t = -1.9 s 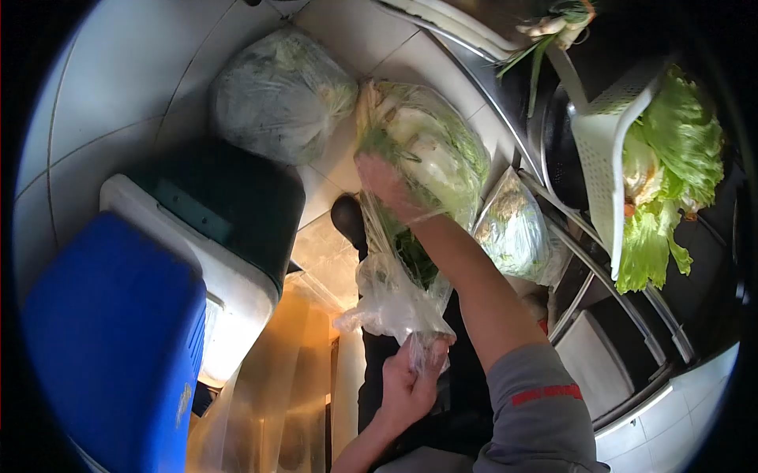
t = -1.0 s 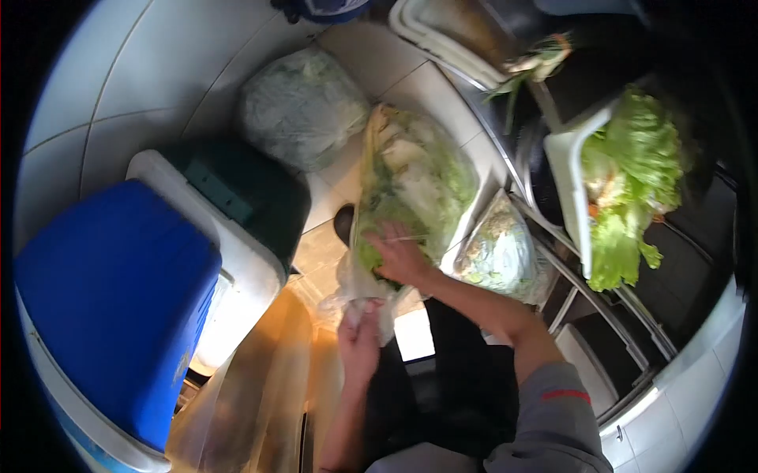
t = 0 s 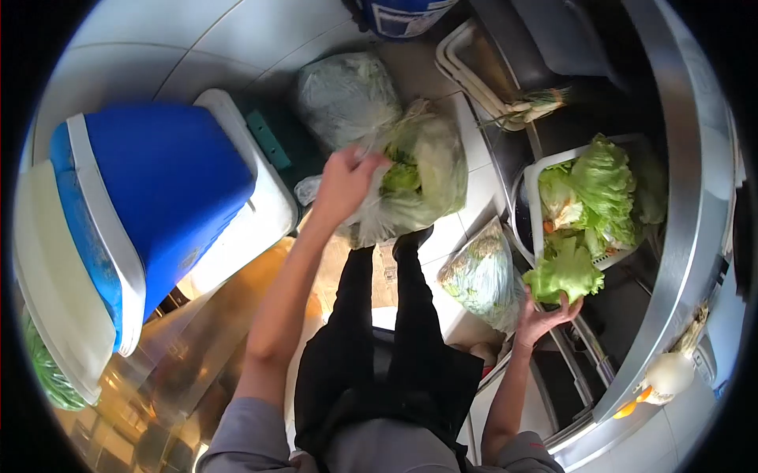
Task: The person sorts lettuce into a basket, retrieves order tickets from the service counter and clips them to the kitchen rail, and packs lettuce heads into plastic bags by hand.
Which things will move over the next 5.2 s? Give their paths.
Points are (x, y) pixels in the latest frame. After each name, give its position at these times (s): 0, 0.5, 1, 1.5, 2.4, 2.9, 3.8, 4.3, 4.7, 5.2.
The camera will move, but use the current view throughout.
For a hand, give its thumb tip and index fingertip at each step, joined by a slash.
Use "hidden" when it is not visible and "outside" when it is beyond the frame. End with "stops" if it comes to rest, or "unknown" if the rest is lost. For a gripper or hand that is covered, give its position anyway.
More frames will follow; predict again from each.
clear plastic bag of lettuce and greens: (412, 174) (381, 186) (344, 256) (344, 256) hidden hidden hidden hidden hidden hidden
left hand: (375, 158)/(379, 163) (302, 233)/(282, 213) (333, 402)/(336, 404) (371, 451)/(387, 442) (394, 459)/(396, 454) (370, 463)/(372, 458) outside outside outside outside
right hand: (530, 288)/(565, 293) (511, 323)/(525, 317) (478, 304)/(487, 300) (317, 373)/(326, 362) outside outside outside outside outside outside

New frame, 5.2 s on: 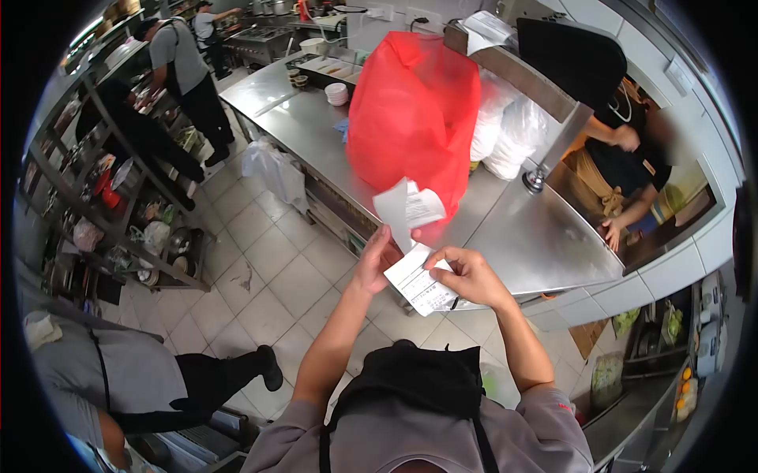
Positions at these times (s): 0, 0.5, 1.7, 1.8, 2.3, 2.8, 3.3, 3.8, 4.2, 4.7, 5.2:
printed order ticket strip: (412, 242) (434, 264) (463, 249) (465, 247) (465, 232) (480, 232) (482, 234) (495, 238) (503, 221) (513, 213) (519, 227)
small white order ticket: hidden hidden hidden (498, 279) (529, 270) (570, 225) (589, 197) hidden hidden hidden hidden
white printed order ticket: hidden hidden hidden hidden hidden hidden hidden hidden (534, 261) (566, 227) (646, 128)
left hand: (380, 225)/(406, 219) (411, 224)/(416, 236) (473, 250)/(471, 248) (477, 248)/(475, 246) (483, 242)/(480, 237) (501, 239)/(492, 231) (502, 239)/(491, 229) (494, 214)/(500, 213) (521, 214)/(519, 210) (535, 218)/(530, 212) (538, 237)/(535, 230)
right hand: (435, 273)/(431, 270) (456, 289)/(451, 289) (492, 268)/(500, 261) (492, 267)/(500, 258) (528, 255)/(531, 248) (585, 221)/(588, 226) (583, 215)/(580, 219) (528, 249)/(523, 243) (538, 261)/(534, 253) (573, 226)/(566, 223) (651, 137)/(652, 129)

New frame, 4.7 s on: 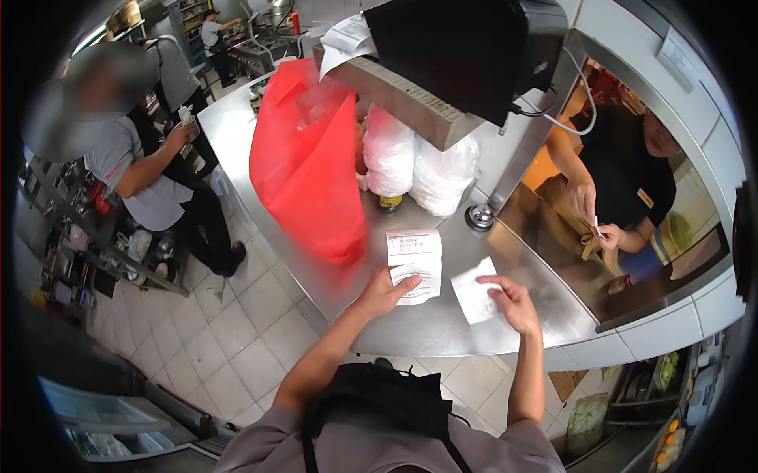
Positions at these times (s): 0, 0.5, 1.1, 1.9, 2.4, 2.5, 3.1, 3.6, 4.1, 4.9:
printed order ticket strip: (415, 265) (422, 283) (397, 284) (217, 285) (156, 252) (154, 243) (146, 200) (157, 148) (163, 126) (196, 92)
white printed order ticket: (477, 291) (616, 142) hidden hidden hidden hidden hidden hidden hidden hidden
white printed order ticket: hidden hidden hidden hidden (163, 270) (161, 255) (146, 181) (171, 115) (191, 87) (253, 11)
left hand: (419, 280)/(422, 269) (425, 304)/(429, 293) (400, 299)/(404, 285) (191, 285)/(205, 269) (146, 245)/(149, 241) (145, 237)/(148, 235) (138, 194)/(142, 192) (150, 145)/(154, 144) (158, 122)/(161, 121) (191, 90)/(196, 88)
right hand: (487, 291)/(480, 285) (624, 157)/(627, 142) unknown

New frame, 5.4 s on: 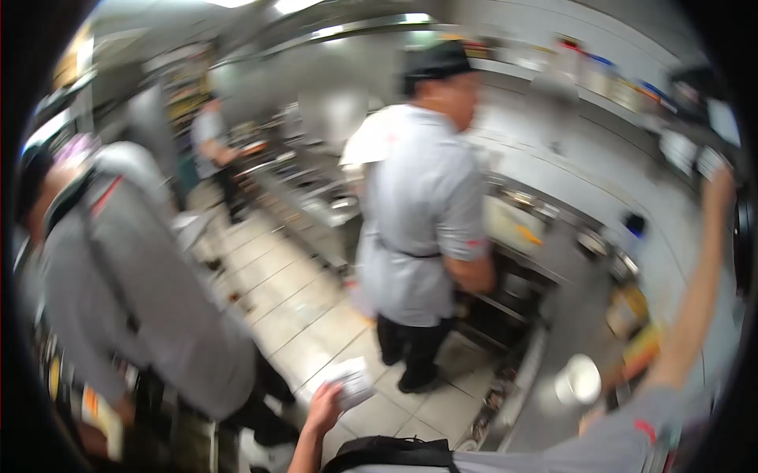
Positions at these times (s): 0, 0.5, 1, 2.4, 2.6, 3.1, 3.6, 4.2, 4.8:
printed order ticket strip: (348, 383) (270, 391) hidden hidden hidden hidden hidden hidden hidden
left hand: (338, 386)/(344, 378) (265, 411)/(261, 388) unknown
right hand: (710, 163)/(710, 164) (412, 292)/(408, 257) unknown

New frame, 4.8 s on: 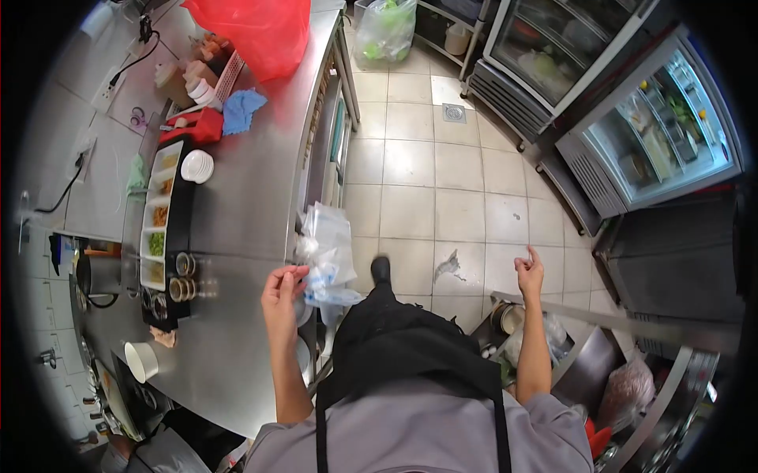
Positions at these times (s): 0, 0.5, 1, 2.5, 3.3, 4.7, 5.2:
left hand: (287, 273)/(296, 269) (262, 64)/(266, 62) outside outside outside (252, 2)/(249, 3) (251, 5)/(250, 8)
right hand: (519, 258)/(519, 263) (511, 233)/(513, 244) (456, 56)/(455, 64) outside outside (259, 2)/(260, 3) outside

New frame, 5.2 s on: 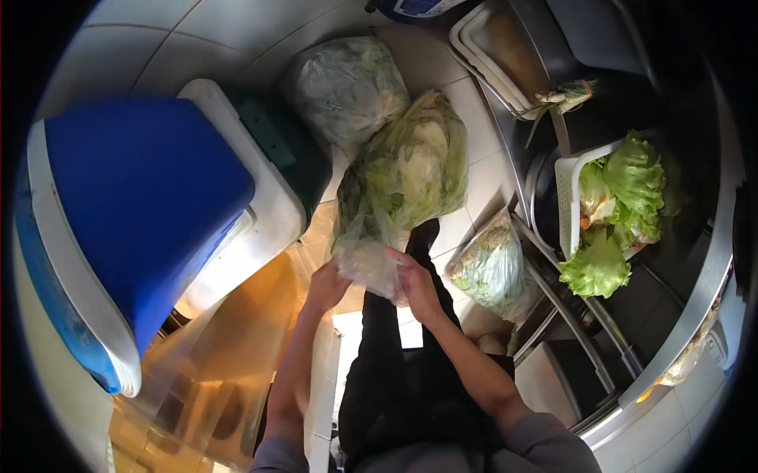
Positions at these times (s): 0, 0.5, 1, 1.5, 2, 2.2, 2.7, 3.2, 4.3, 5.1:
clear plastic bag of lettuce and greens: (400, 187) (409, 196) (406, 205) (406, 203) (402, 202) (404, 199) (407, 190) (407, 186) (401, 197) (403, 190)
leafy green lettuce head: hidden hidden hidden hidden (404, 180) (402, 178) (424, 218) (617, 241) (613, 230) (613, 230)
compact green lettuce head: hidden hidden hidden hidden hidden hidden hidden hidden (408, 199) (496, 233)
left hand: (349, 274)/(343, 254) (330, 307)/(335, 294) (351, 317)/(353, 304) (355, 324)/(349, 308) (349, 321)/(345, 304) (351, 315)/(344, 298) (338, 299)/(334, 279) (329, 293)/(329, 282) (328, 307)/(328, 288) (321, 297)/(321, 282)
right hand: (400, 268)/(388, 250) (391, 185)/(387, 181) (413, 190)/(404, 146) (400, 184)/(404, 158) (411, 189)/(403, 167) (408, 180)/(406, 166) (433, 242)/(443, 205) (608, 264)/(648, 246) (414, 223)/(410, 200) (487, 250)/(511, 223)

